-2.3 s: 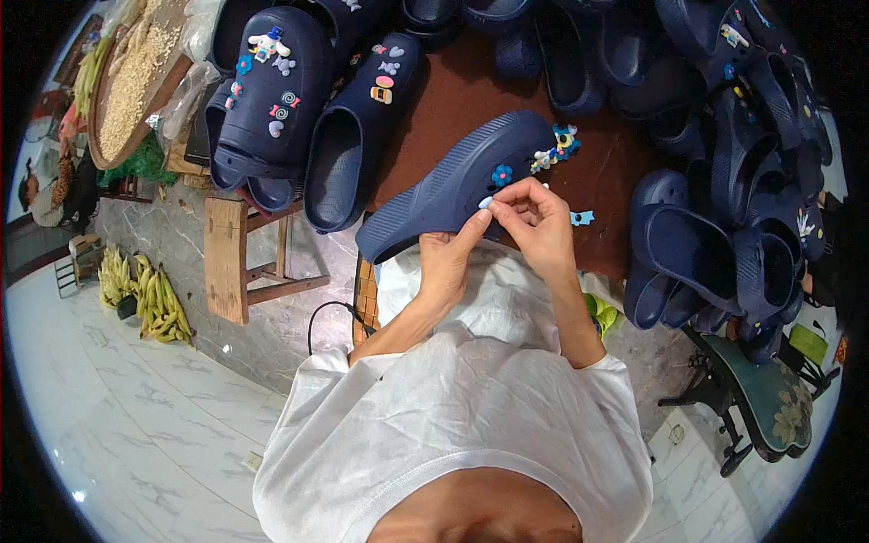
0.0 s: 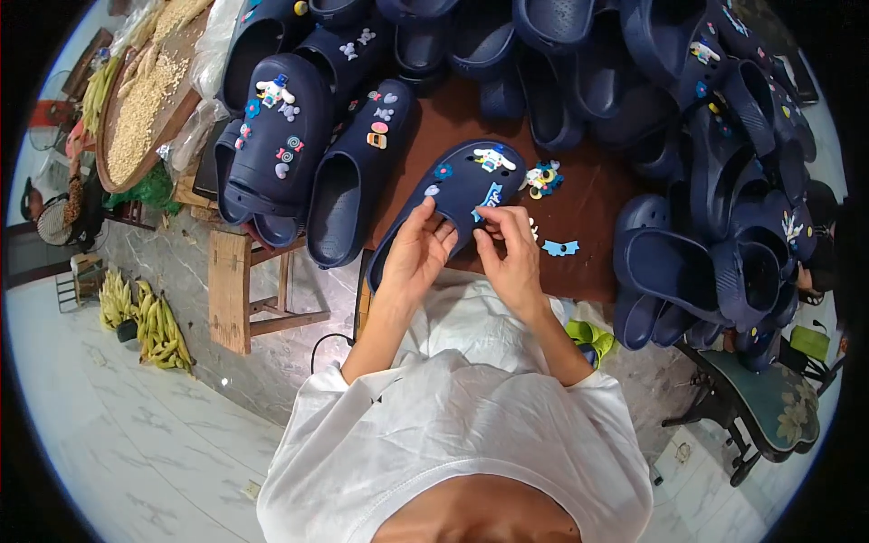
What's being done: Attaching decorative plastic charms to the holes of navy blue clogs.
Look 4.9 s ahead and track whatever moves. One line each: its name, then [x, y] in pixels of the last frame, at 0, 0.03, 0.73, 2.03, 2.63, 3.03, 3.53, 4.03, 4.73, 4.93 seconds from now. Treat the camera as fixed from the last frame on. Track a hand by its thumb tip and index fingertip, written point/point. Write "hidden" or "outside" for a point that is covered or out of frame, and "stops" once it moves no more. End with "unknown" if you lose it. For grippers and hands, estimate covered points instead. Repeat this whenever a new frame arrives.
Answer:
navy clog with flower and heart charms: [445, 204] [446, 204] [443, 210] [451, 216] [481, 205] [545, 195] [636, 195] [733, 190] [765, 198] [765, 202]
white cartoon dog charm: [531, 229] [531, 229] [531, 229] [544, 227] stops
blue Alice banner charm: [561, 247] [561, 247] [556, 244] hidden [574, 227] stops
pale heart charm: [432, 190] [433, 190] [407, 205] [425, 211] [446, 209] [489, 189] [605, 157] hidden hidden hidden
bunch of colorful plastic charms: [543, 178] [543, 178] [543, 178] [550, 195] [561, 198] stops
left hand: [427, 202]/[439, 198] [428, 201]/[440, 197] [401, 218]/[412, 205] [423, 223]/[438, 212] [442, 228]/[456, 216] [479, 216]/[506, 212] [512, 250]/[510, 205] [632, 178]/[630, 179] [746, 179]/[720, 195] [744, 210]/[705, 197]
right hand: [483, 233]/[483, 210] [483, 232]/[482, 209] [551, 250]/[559, 230] [539, 230]/[540, 216] [479, 283]/[502, 249] [467, 289]/[491, 258] [536, 273]/[571, 230] [562, 295]/[571, 278] [559, 310]/[565, 300] [555, 308]/[560, 298]

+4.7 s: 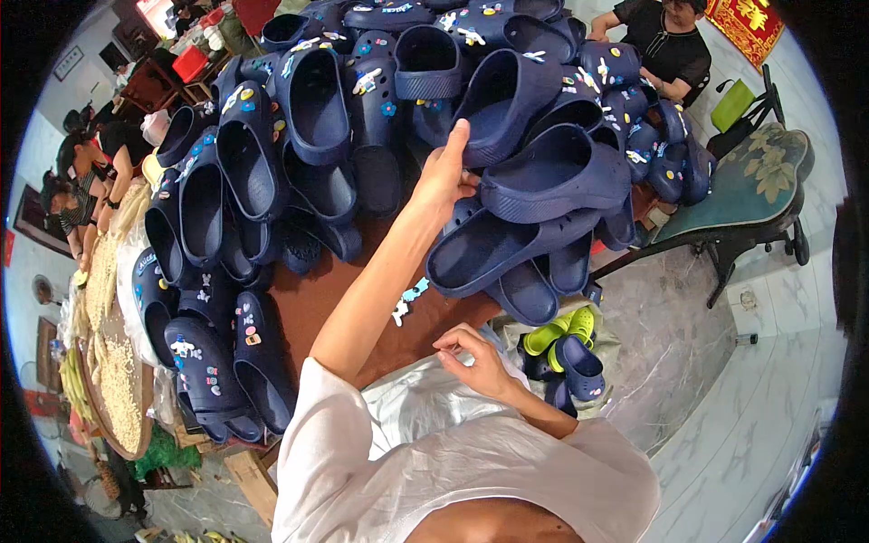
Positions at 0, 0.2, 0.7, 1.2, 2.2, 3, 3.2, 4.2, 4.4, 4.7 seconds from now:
navy clog with flower and heart charms: [505, 106] [508, 109] [515, 122] stops
navy clog: [557, 176] [557, 176] [563, 191] [535, 222] [335, 351] [327, 351] stops
navy clog: [505, 247] [505, 247] [505, 247] [508, 256] [513, 274] [524, 290] [526, 292] [498, 240] [496, 239] [487, 243]
left hand: [467, 122]/[478, 153] [482, 145]/[475, 167] [515, 192]/[517, 199] [453, 263]/[467, 234] [320, 437]/[311, 401] [331, 428]/[317, 406] [324, 425]/[313, 405] [320, 414]/[310, 399] stops
right hand: [442, 355]/[440, 345] [440, 356]/[437, 346] [460, 322]/[464, 309] [483, 303]/[490, 286] [512, 301]/[514, 297] [498, 329]/[512, 312] [501, 333]/[511, 317] [485, 272]/[507, 257] [485, 269]/[508, 255] [492, 280]/[506, 263]

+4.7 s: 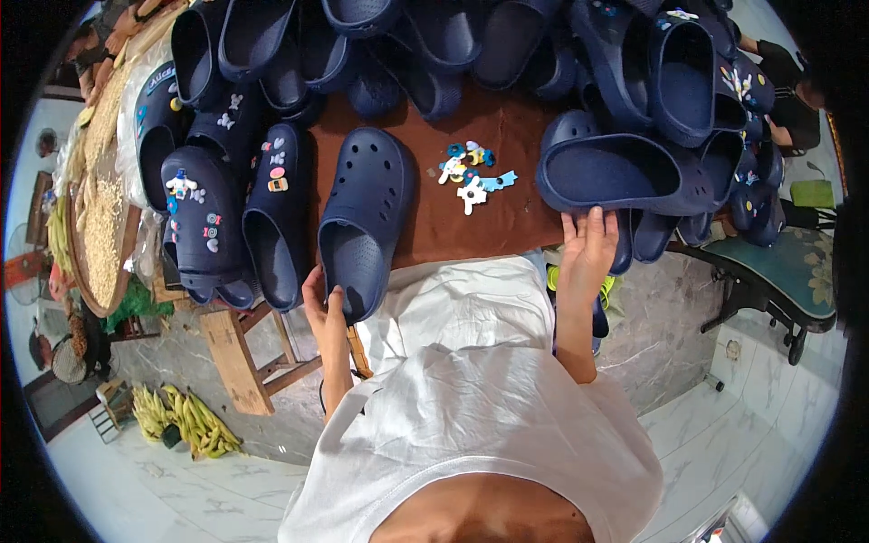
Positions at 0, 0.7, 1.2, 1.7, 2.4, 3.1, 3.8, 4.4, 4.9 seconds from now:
navy clog: [364, 220] [372, 211] [375, 207] [389, 232] hidden hidden hidden hidden [388, 243]
white cartoon dog charm: [471, 194] [474, 191] [461, 188] [411, 182] [425, 193] hidden hidden hidden [397, 183]
round candy charm: hidden hidden hidden hidden hidden hidden hidden [479, 200] [422, 228]
left hand: [337, 289]/[322, 266] [367, 227]/[376, 207] [362, 176]/[375, 158] [383, 214]/[398, 194] unknown
right hand: [595, 212]/[605, 199] [473, 201]/[484, 175] [459, 197]/[460, 184] [418, 189]/[416, 172] [429, 195]/[430, 159] [429, 215]/[435, 177] [459, 201]/[458, 189] [477, 206]/[481, 195] [427, 233]/[419, 219]

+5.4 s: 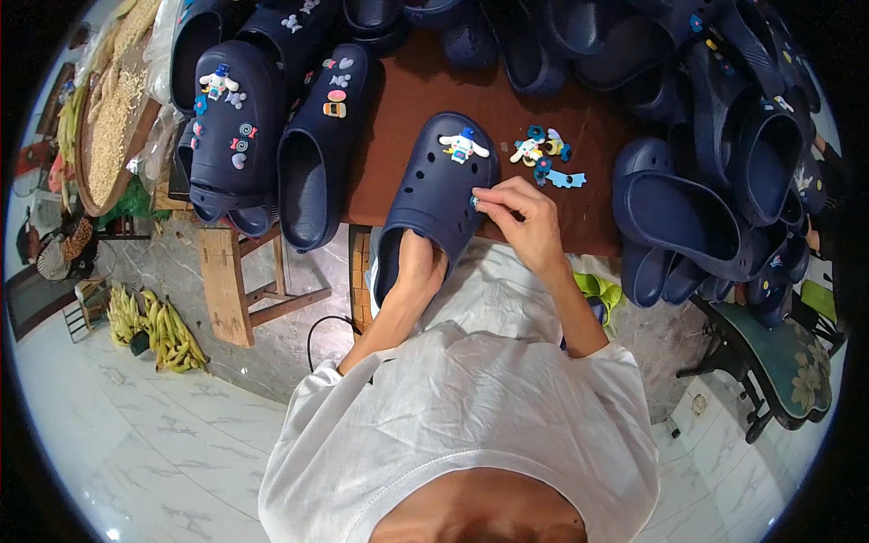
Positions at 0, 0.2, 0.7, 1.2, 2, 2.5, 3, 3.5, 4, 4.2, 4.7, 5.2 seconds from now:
navy clog: [434, 206] [433, 205] [434, 207] [436, 197] [440, 191] [428, 202] [422, 207] [427, 200] [425, 197] [427, 194] [438, 187] [433, 188]
white cartoon dog charm: [463, 145] [461, 147] [461, 146] [462, 135] [463, 132] [493, 154] [492, 163] [490, 171] [489, 180] [488, 181] [471, 139] [471, 135]
blue Alice banner charm: [566, 179] [566, 179] [566, 179] [566, 179] [557, 182] [473, 195] [461, 198] [438, 206] [428, 201] [427, 196] [422, 158] [422, 156]
round candy charm: [475, 201] [473, 205] [473, 205] [475, 195] [476, 191] [484, 210] hidden hidden hidden [470, 229] [472, 200] [473, 195]
left hand: [424, 200]/[441, 188] [422, 202]/[439, 188] [425, 206]/[441, 192] [421, 198]/[440, 184] [390, 188]/[424, 169] [417, 197]/[441, 181] [438, 207]/[449, 194] [441, 210]/[432, 192] [429, 199]/[423, 190] [427, 193]/[423, 187] [400, 174]/[423, 168] [416, 199]/[427, 176]
right hand: [484, 207]/[478, 193] [481, 210]/[475, 196] [473, 207]/[488, 188] [489, 206]/[493, 198] [568, 189]/[569, 181] [495, 199]/[487, 182] [477, 201]/[474, 183] [457, 211]/[456, 197] [463, 220]/[458, 204] [490, 226]/[484, 216] [502, 228]/[502, 216] [541, 182]/[552, 174]

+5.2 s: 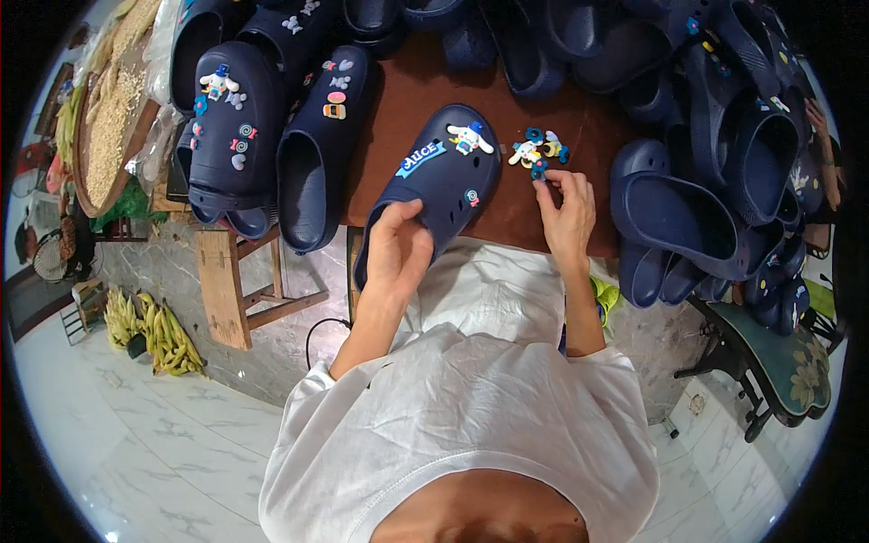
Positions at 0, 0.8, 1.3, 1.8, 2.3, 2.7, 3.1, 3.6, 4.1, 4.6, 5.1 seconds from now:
navy clog: [432, 190] [429, 188] [426, 191] [427, 190] [426, 190] [424, 189] [426, 190] [430, 187] [520, 145] [614, 158] [730, 156]
white cartoon dog charm: [470, 137] [469, 137] [468, 138] [471, 139] [467, 134] [468, 134] [468, 134] [468, 134] [589, 112] [695, 160] [809, 153]
blue Alice banner charm: [421, 157] [421, 158] [419, 159] [420, 160] [419, 157] [418, 159] [419, 158] [421, 157] [527, 108] [663, 130] [787, 129]
round candy charm: [471, 197] [472, 196] [471, 197] [472, 198] [472, 195] [473, 196] [472, 196] [470, 195] [553, 193] [642, 212] [775, 193]
round candy charm: [539, 175] [456, 220] [459, 217] [457, 219] [454, 214] [457, 218] [456, 215] [453, 216] [512, 210] [607, 208] [751, 184]
left hand: [415, 201]/[425, 178] [445, 230]/[440, 204] [460, 219]/[445, 194] [456, 220]/[439, 202] [457, 210]/[438, 189] [409, 193]/[425, 181] [409, 192]/[426, 182] [425, 212]/[425, 191] [477, 184]/[486, 145] [603, 168]/[612, 138] [752, 153]/[745, 128]
right hand: [539, 184]/[549, 176] [464, 222]/[460, 224] [463, 223]/[462, 230] [464, 225]/[461, 219] [492, 176]/[498, 154] [441, 148]/[437, 134] [443, 149]/[440, 135] [535, 206]/[534, 197] [591, 250]/[602, 249] [695, 228]/[739, 238] [684, 238]/[724, 247]

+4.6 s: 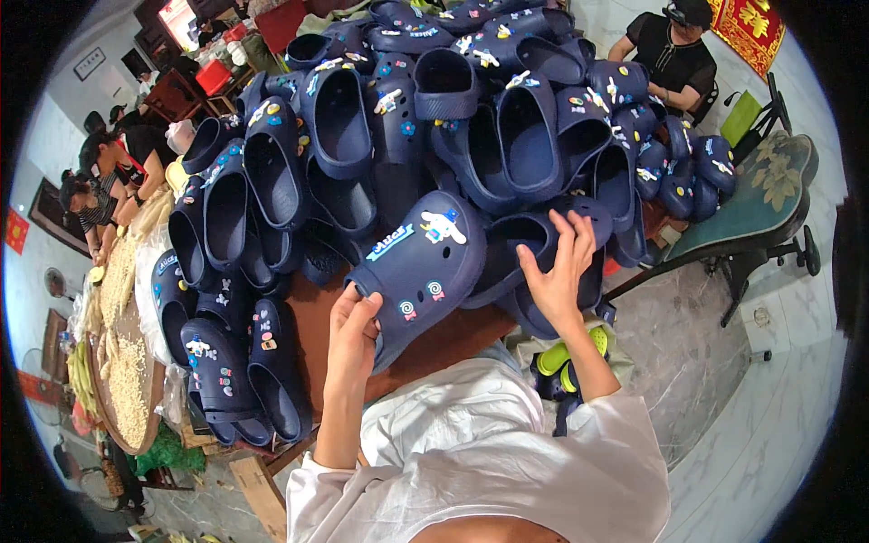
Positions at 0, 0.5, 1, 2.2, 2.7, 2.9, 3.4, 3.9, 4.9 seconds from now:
navy clog: [414, 271] [458, 194] [493, 107] [499, 92] stops
navy clog: [532, 248] [528, 248] [525, 248] [512, 257] [367, 345] [333, 366] [321, 367] stops
navy clog: [532, 310] [532, 310] [532, 310] [532, 310] [493, 282] [477, 291] [357, 353] [356, 348] [368, 343]
white cartoon dog charm: [443, 225] [477, 112] [498, 23] hidden hidden hidden hidden hidden hidden
blue Alice banner charm: [390, 242] [427, 144] hidden hidden hidden hidden hidden hidden hidden
round candy charm: [436, 291] [486, 175] [517, 45] hidden hidden hidden hidden hidden hidden
round candy charm: [407, 310] [458, 201] [499, 51] hidden hidden hidden hidden hidden hidden
left hand: [376, 294]/[383, 269] [419, 196]/[429, 175] [470, 41]/[476, 44] [511, 291]/[518, 275] [362, 398]/[353, 392] [345, 407]/[337, 402] [347, 391]/[337, 381] [350, 391]/[336, 377] [362, 377]/[350, 350]
right hand: [523, 249]/[560, 213] [525, 263]/[559, 232] [527, 269]/[561, 240] [520, 305]/[541, 285] [493, 299]/[510, 286] [484, 303]/[499, 295] [398, 380]/[399, 361] [362, 378]/[371, 358] [402, 308]/[389, 293]

